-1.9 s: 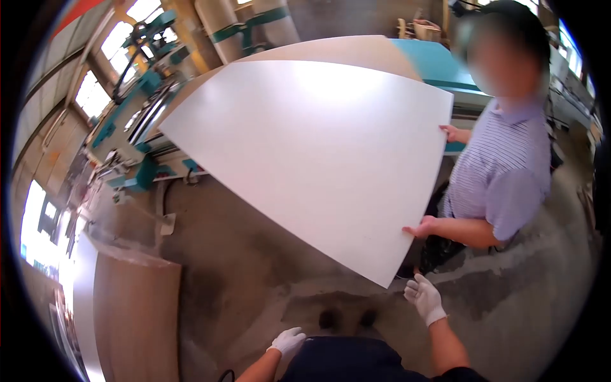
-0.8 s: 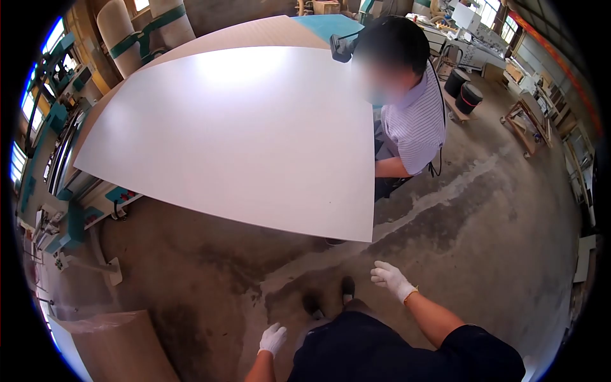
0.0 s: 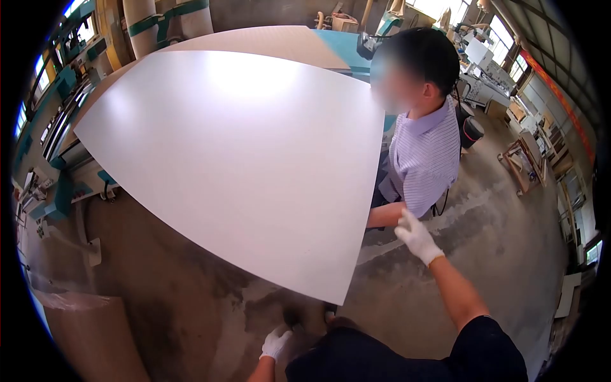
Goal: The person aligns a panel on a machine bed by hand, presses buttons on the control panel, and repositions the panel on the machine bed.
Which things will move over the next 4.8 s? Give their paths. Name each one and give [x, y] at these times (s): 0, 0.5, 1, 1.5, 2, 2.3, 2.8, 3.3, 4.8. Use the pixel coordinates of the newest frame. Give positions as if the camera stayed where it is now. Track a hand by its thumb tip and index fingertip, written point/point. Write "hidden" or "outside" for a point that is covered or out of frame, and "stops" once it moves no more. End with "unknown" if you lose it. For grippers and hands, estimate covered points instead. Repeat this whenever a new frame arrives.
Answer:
left hand: [291, 332]/[281, 327] [271, 324]/[275, 318] [311, 376]/[308, 370] outside outside outside outside outside/[263, 381] [419, 247]/[405, 237]
right hand: [399, 228]/[405, 211] [356, 340]/[350, 330] [442, 316]/[435, 312] outside/[390, 377] outside outside [349, 336]/[344, 335] [370, 348]/[368, 329] [453, 247]/[444, 246]

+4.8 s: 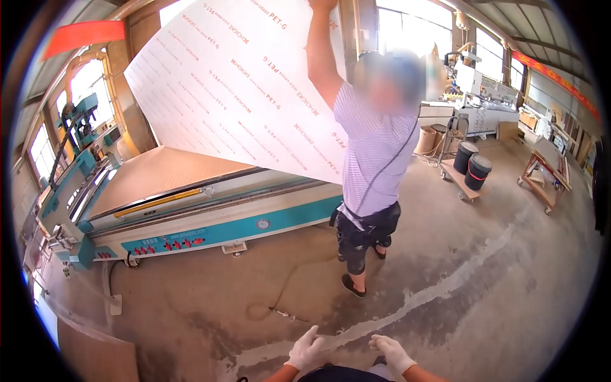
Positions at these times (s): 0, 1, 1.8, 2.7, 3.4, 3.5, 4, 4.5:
left hand: [321, 340]/[314, 328] [334, 298]/[322, 297] [397, 255]/[383, 261] [369, 315]/[358, 323] [383, 320]/[368, 328] [388, 322]/[373, 331] [346, 372]/[335, 375] outside
right hand: [379, 341]/[373, 338] [383, 265]/[375, 267] [418, 206]/[410, 210] [399, 240]/[391, 246] [411, 260]/[403, 265] [410, 265]/[402, 271] [365, 299]/[357, 303] [285, 340]/[283, 341]

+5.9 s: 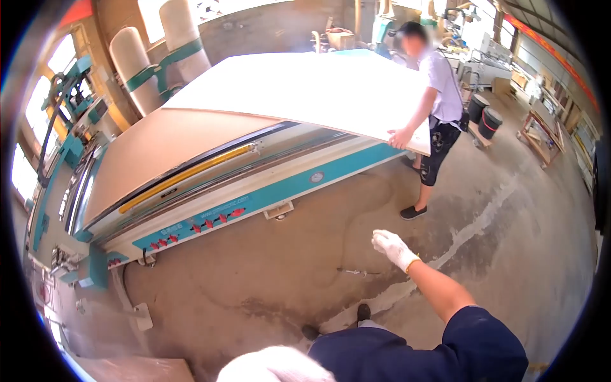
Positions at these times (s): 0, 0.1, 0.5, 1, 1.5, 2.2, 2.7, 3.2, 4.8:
left hand: outside outside [424, 274]/[424, 247] [316, 280]/[320, 284] [359, 245]/[356, 251] [342, 337]/[344, 337] [247, 335]/[250, 338] [190, 282]/[194, 285] [146, 312]/[148, 312]
right hand: [376, 236]/[373, 234] [376, 243]/[373, 240] [394, 216]/[392, 204] [385, 172]/[375, 160] [417, 131]/[420, 132] [307, 240]/[289, 240] [290, 115]/[290, 115] [186, 192]/[183, 187] [127, 228]/[132, 224]

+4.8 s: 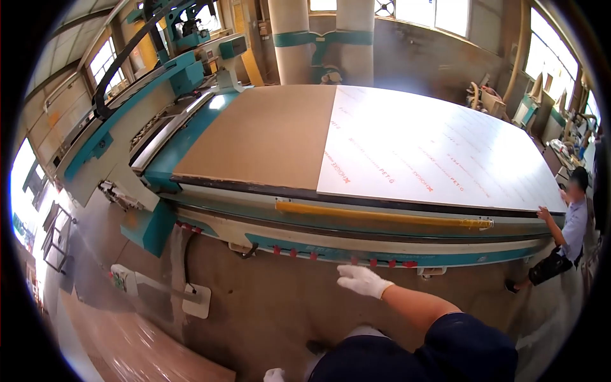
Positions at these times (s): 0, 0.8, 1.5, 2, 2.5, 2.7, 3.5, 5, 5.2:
left hand: [279, 371]/[280, 370] [140, 305]/[137, 305] [113, 294]/[113, 293] [200, 320]/[204, 315] [248, 332]/[249, 327] [287, 311]/[286, 307] [337, 301]/[329, 299] [361, 295]/[351, 295] [357, 298]/[348, 297]
right hand: [342, 281]/[341, 269] [193, 286]/[191, 281] [220, 305]/[229, 304] [248, 351]/[258, 347] [339, 373]/[343, 371] [359, 353]/[364, 350] [431, 292]/[428, 291] [434, 265]/[430, 264] [436, 263]/[431, 263]

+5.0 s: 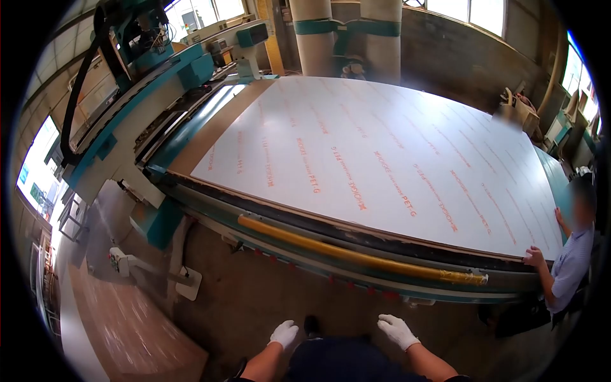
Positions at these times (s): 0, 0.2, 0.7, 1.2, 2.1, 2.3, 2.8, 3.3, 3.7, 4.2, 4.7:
large white panel with printed film: [387, 153] [387, 153] [387, 153] [387, 153] [387, 153] [387, 153] [387, 153] [365, 141] [366, 137] [327, 138] [340, 130]
left hand: [296, 327]/[291, 322] [295, 327]/[291, 322] [297, 325]/[293, 319] [293, 328]/[288, 323] [294, 324]/[290, 318] [293, 318]/[289, 312] [272, 271]/[269, 263] [265, 185]/[249, 184] [267, 184]/[260, 180] [265, 187]/[254, 184] [265, 189]/[256, 185]
right hand: [380, 324]/[380, 318] [383, 323]/[383, 317] [381, 325]/[381, 319] [377, 324]/[378, 319] [379, 324]/[380, 318] [380, 321]/[381, 315] [382, 299]/[385, 292] [407, 217]/[414, 208] [410, 213]/[411, 211] [403, 219]/[407, 209] [402, 221]/[408, 210]

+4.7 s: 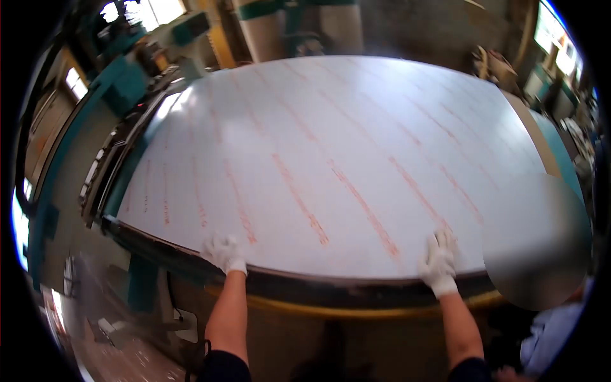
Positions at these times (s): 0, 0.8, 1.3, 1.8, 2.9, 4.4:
large white panel with printed film: [325, 158] [326, 129] stops
left hand: [228, 242]/[216, 238] outside outside outside outside [132, 371]/[136, 371]
right hand: [426, 259]/[432, 242] outside [405, 381]/[405, 373] outside [175, 379]/[179, 373] [141, 367]/[148, 367]

